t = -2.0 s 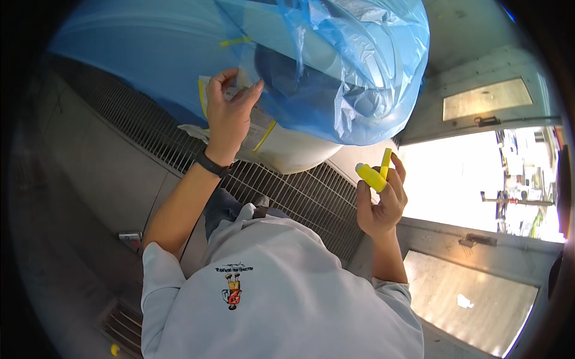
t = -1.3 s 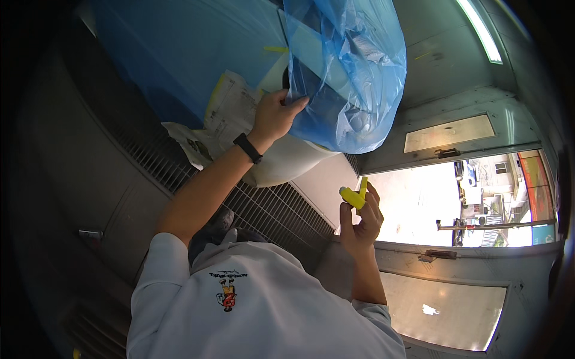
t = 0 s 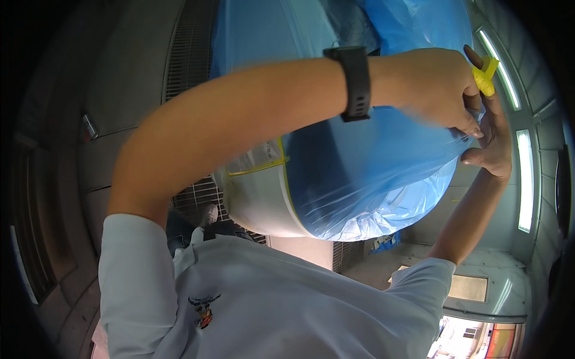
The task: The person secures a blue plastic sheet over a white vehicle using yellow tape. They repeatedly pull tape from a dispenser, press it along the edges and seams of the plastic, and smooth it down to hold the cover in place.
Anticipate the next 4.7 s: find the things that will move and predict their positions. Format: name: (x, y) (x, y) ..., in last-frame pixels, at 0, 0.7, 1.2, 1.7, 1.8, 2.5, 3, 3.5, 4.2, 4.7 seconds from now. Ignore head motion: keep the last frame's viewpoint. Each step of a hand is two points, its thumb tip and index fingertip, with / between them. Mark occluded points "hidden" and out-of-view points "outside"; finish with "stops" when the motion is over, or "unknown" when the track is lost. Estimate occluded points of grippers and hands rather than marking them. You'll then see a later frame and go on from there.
yellow masking tape roll: (490, 70) (513, 89) (393, 146) (357, 141) (357, 139) (388, 87) (466, 64) (496, 139) (414, 73) (348, 38)
blue plastic sheet: (377, 135) (389, 131) (394, 125) (376, 93) (376, 93) (376, 93) (376, 93) (418, 100) (361, 85) (346, 101)
left hand: (472, 137)/(459, 120) (465, 127)/(457, 117) (443, 98)/(432, 80) (335, 162)/(333, 141) (335, 156)/(332, 138) (346, 116)/(332, 113) (352, 109)/(328, 79) (374, 166)/(373, 149) (220, 101)/(241, 89) (276, 115)/(250, 93)
right hand: (466, 166)/(468, 69) (504, 107)/(513, 88) (384, 190)/(375, 184) (366, 180)/(344, 174) (365, 182)/(345, 176) (370, 98)/(372, 98) (443, 49)/(445, 41) (481, 137)/(483, 141) (374, 89)/(393, 81) (337, 84)/(323, 69)

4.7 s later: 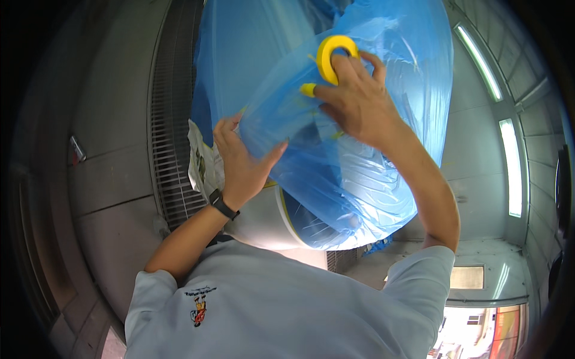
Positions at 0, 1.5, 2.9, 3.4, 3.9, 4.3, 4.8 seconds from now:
yellow masking tape roll: (338, 59) (341, 171) (347, 198) (346, 200) (347, 203) (326, 216) (328, 234)
blue plastic sheet: (337, 121) (316, 106) (337, 113) (323, 122) (336, 120) (317, 165) (317, 165)
left hand: (270, 137)/(242, 116) (265, 134)/(254, 133) (259, 116)/(254, 118) (304, 164)/(294, 138) (273, 142)/(257, 119) (293, 221)/(296, 194) (252, 144)/(250, 143)
right hand: (327, 105)/(314, 92) (316, 209)/(319, 199) (321, 231)/(324, 211) (322, 234)/(326, 217) (324, 235)/(324, 220) (325, 243)/(316, 245) (323, 256)/(315, 253)

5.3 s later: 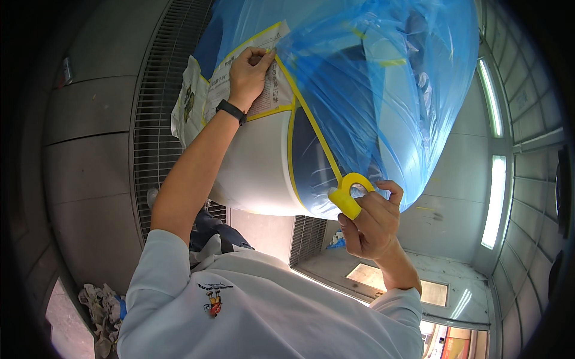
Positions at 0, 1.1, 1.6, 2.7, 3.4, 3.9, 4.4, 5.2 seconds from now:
yellow masking tape roll: (357, 190) (366, 204) (386, 212) (387, 221) (363, 221) (349, 233) (419, 181) outside
blue plastic sheet: (368, 76) (368, 76) (368, 76) (368, 76) (368, 76) (368, 76) (418, 38) (376, 18)
left hand: (273, 53)/(269, 56) (292, 78)/(275, 52) (320, 117)/(298, 78) (311, 97)/(281, 62) (296, 74)/(272, 48) (295, 63)/(282, 35) (366, 13)/(358, 16) (337, 54)/(333, 75)
right hand: (340, 216)/(338, 204) (341, 217)/(350, 217) (370, 210)/(373, 225) (376, 240)/(387, 233) (357, 229)/(366, 219) (335, 236)/(352, 219) (391, 187)/(404, 171) outside

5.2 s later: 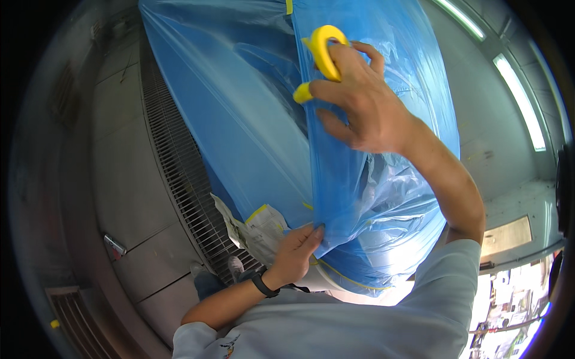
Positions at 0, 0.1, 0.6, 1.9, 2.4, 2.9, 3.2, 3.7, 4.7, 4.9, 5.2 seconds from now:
yellow masking tape roll: (330, 52) (360, 61) (360, 211) (337, 212) (259, 136) (327, 126) (326, 131) (314, 133) (321, 137) (320, 172) (317, 202)
blue plastic sheet: (323, 135) (317, 138) (301, 108) (309, 105) (300, 102) stops
left hand: (319, 228)/(326, 238) (323, 233)/(322, 244) (304, 242)/(308, 235) (288, 242)/(305, 240) (233, 109)/(242, 96) (298, 10)/(295, 5) (300, 13)/(298, 7) (298, 9)/(295, 4) (315, 81)/(362, 67) (316, 78)/(363, 68) (316, 76)/(365, 66)
right hand: (326, 113)/(312, 92) (326, 129)/(325, 97) (332, 220)/(334, 215) (295, 229)/(296, 210) (223, 156)/(220, 144) (305, 126)/(301, 112) (302, 127)/(300, 116) (286, 122)/(285, 108) (299, 129)/(303, 116) (301, 155)/(309, 152) (309, 180)/(317, 182)

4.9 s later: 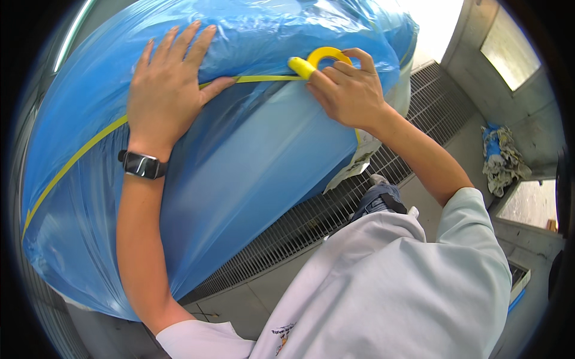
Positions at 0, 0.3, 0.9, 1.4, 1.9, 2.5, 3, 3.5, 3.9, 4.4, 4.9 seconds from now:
yellow masking tape roll: (329, 66) (354, 70) (351, 72) (376, 80) (392, 84) (398, 87) (398, 89) (397, 90) (396, 95) (389, 133) (393, 159)
left hand: (225, 77)/(213, 28) (222, 78)/(210, 28) (294, 68)/(291, 15) (295, 81)/(299, 17) (345, 83)/(367, 39) (346, 84)/(383, 53) (346, 83)/(385, 73) (323, 100)/(354, 74) (336, 98)/(360, 74) (351, 88)/(364, 75) (351, 83)/(349, 82)
right hand: (311, 85)/(308, 77) (332, 79)/(334, 70) (325, 80)/(330, 72) (358, 84)/(360, 82) (373, 89)/(376, 84) (380, 87)/(382, 85) (385, 87)/(386, 89) (381, 90)/(382, 90) (381, 97)/(381, 100) (377, 137)/(378, 138) (390, 150)/(388, 140)

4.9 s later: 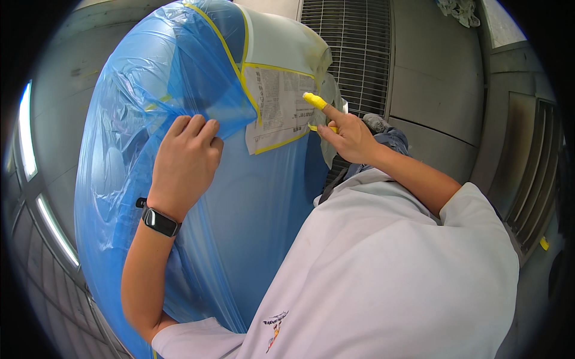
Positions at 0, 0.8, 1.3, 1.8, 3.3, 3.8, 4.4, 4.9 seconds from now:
yellow masking tape roll: (331, 129) (265, 109) (268, 172) (271, 157) (271, 115) (271, 117) (304, 110) (288, 125)
left hand: (210, 147)/(209, 144) (204, 161)/(205, 145) (248, 195)/(244, 159) (241, 166)/(233, 163) (197, 153)/(202, 146) (259, 170)/(254, 127) (264, 164)/(260, 123) (222, 205)/(204, 164)
right hand: (318, 127)/(311, 115) (265, 139)/(263, 139) (286, 186)/(287, 189) (283, 181)/(289, 185) (261, 119)/(263, 116) (263, 118)/(266, 115) (299, 111)/(302, 115) (290, 123)/(281, 118)

